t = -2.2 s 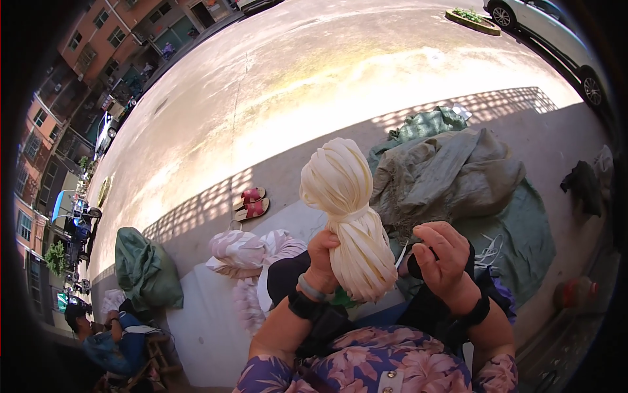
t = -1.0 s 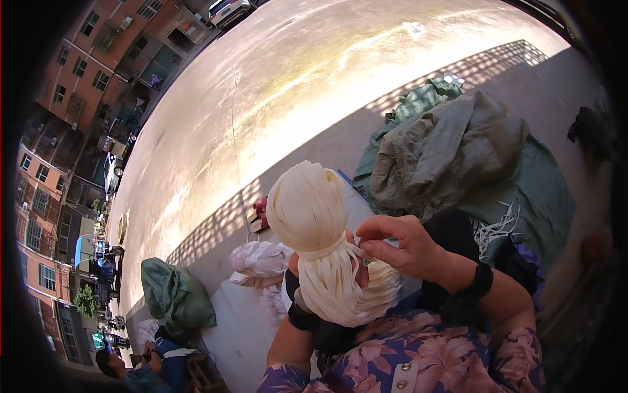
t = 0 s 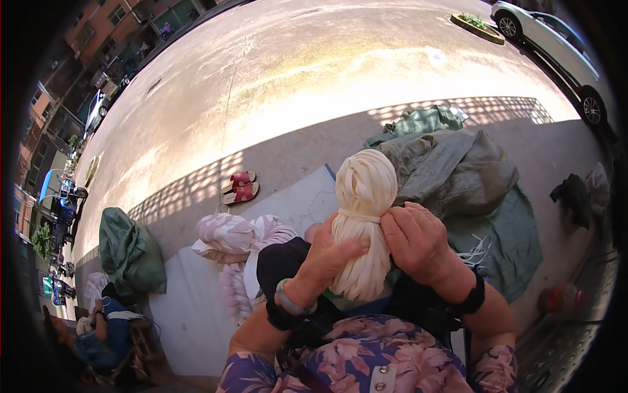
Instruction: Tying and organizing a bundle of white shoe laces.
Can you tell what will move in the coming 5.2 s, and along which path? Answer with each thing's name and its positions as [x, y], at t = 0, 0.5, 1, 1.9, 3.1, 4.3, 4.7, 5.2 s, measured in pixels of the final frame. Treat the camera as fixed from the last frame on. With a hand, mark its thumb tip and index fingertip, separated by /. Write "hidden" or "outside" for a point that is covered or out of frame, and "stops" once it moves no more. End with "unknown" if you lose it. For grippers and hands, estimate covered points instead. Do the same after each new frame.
bundle of white shoelaces: [362, 218] [371, 218] [396, 201] [416, 211] [400, 197] [402, 204] [398, 197] [387, 202]
left hand: [364, 243]/[367, 213] [377, 247]/[362, 218] [398, 245]/[369, 205] [407, 236]/[401, 196] [410, 223]/[395, 199] [401, 228]/[398, 195] [403, 223]/[386, 199] [390, 227]/[370, 202]
right hand: [390, 236]/[388, 217] [394, 234]/[395, 220] [395, 218]/[396, 189] [437, 199]/[421, 178] [420, 216]/[427, 208] [416, 227]/[423, 222] [409, 227]/[414, 222] [391, 233]/[397, 233]

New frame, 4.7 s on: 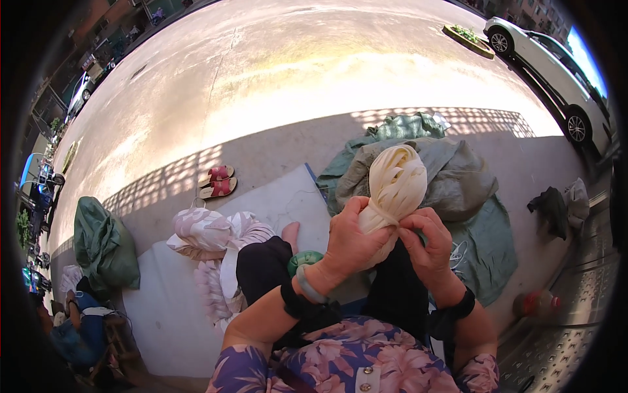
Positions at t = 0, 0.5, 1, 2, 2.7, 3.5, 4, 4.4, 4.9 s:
bundle of white shoelaces: [389, 201] [378, 206] [376, 207] [359, 212] [354, 218] [374, 219] [381, 218] [358, 222] [349, 212]
left hand: [391, 227]/[375, 203] [379, 231]/[360, 205] [383, 237]/[375, 203] [349, 235]/[362, 207] [344, 243]/[351, 210] [363, 240]/[367, 213] [369, 235]/[375, 210] [328, 235]/[356, 211] [313, 228]/[354, 201]
right hand: [398, 232]/[404, 227] [381, 237]/[386, 237] [371, 262]/[372, 242] [366, 274]/[368, 257] [396, 241]/[399, 227] [401, 239]/[407, 238] [409, 228]/[415, 224] [387, 251]/[392, 239] [370, 274]/[378, 204]

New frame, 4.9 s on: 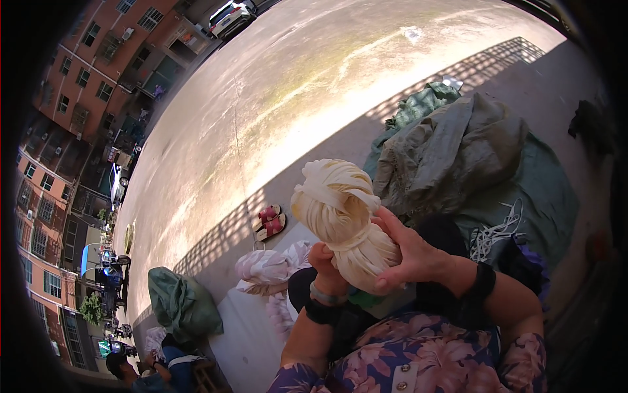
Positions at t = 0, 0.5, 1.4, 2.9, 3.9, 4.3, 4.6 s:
bundle of white shoelaces: [345, 226] [373, 193] [336, 230] [365, 238] stops
left hand: [319, 249]/[352, 213] [354, 231]/[350, 196] [335, 260]/[360, 219] [360, 254]/[376, 233] [372, 251]/[388, 233] stops
right hand: [374, 279]/[375, 208] [380, 243]/[383, 204] [390, 243]/[392, 228] [387, 232]/[383, 226] stops

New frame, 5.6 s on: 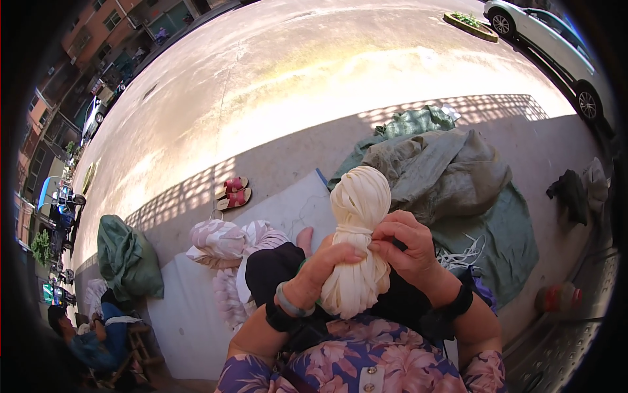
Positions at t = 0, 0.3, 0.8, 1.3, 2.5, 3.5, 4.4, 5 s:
bundle of white shoelaces: [357, 239] [358, 241] [362, 243] [359, 236] [363, 235] [347, 223] [348, 211] [399, 256]
left hand: [355, 250]/[372, 240] [353, 254]/[369, 238] [350, 253]/[370, 233] [351, 243]/[368, 223] [362, 232]/[372, 225] [328, 224]/[343, 210] [353, 216]/[348, 197] [377, 279]/[389, 241]
right hand: [373, 248]/[378, 239] [374, 257]/[382, 254] [382, 257]/[398, 253] [374, 258]/[389, 257] [383, 247]/[386, 239] [361, 237]/[363, 236] [383, 226]/[391, 227] [446, 139]/[458, 144]

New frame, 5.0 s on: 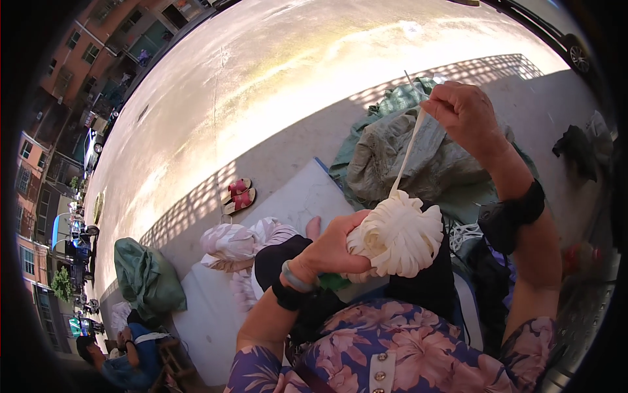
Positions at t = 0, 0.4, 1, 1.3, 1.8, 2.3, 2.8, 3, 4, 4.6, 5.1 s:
bundle of white shoelaces: [396, 236] [352, 203] [370, 199] [371, 202] [376, 200] [364, 196] [372, 195] [373, 195] [338, 185] [361, 207] [394, 226]
left hand: [377, 262]/[386, 221] [354, 216]/[351, 191] [377, 214]/[370, 187] [379, 214]/[370, 193] [385, 210]/[372, 192] [376, 207]/[360, 185] [383, 211]/[365, 187] [382, 211]/[363, 188] [346, 195]/[327, 177] [362, 221]/[349, 197] [397, 249]/[389, 219]
right hand: [429, 107]/[444, 110] [469, 199]/[477, 198] [399, 223]/[395, 213] [399, 229]/[393, 222] [392, 219]/[385, 208] [381, 214]/[382, 204] [388, 215]/[386, 204] [388, 214]/[386, 202] [389, 304]/[394, 289] [501, 198]/[480, 192] [409, 223]/[413, 185]

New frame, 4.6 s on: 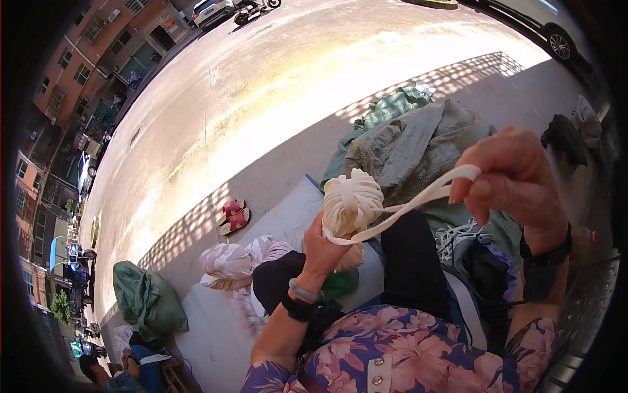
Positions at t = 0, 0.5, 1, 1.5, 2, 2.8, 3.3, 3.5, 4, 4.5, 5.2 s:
bundle of white shoelaces: [351, 214] [387, 231] [391, 236] [394, 244] [379, 248] [386, 248] [380, 245] [377, 242] [383, 243] [380, 247] [369, 253]
left hand: [356, 229]/[342, 207] [391, 254]/[382, 225] [396, 254]/[387, 228] [399, 284]/[387, 227] [387, 280]/[354, 164] [390, 246]/[387, 186] [385, 246]/[387, 192] [373, 246]/[381, 194] [369, 250]/[386, 209] [356, 246]/[375, 218] [335, 250]/[364, 221]
right hand: [479, 192]/[459, 189] [399, 226]/[401, 191] [410, 241]/[400, 198] [398, 244]/[384, 205] [390, 254]/[367, 211] [402, 247]/[388, 207] [399, 245]/[381, 198] [393, 240]/[370, 197] [389, 233]/[374, 199] [390, 230]/[377, 202] [383, 238]/[371, 209]

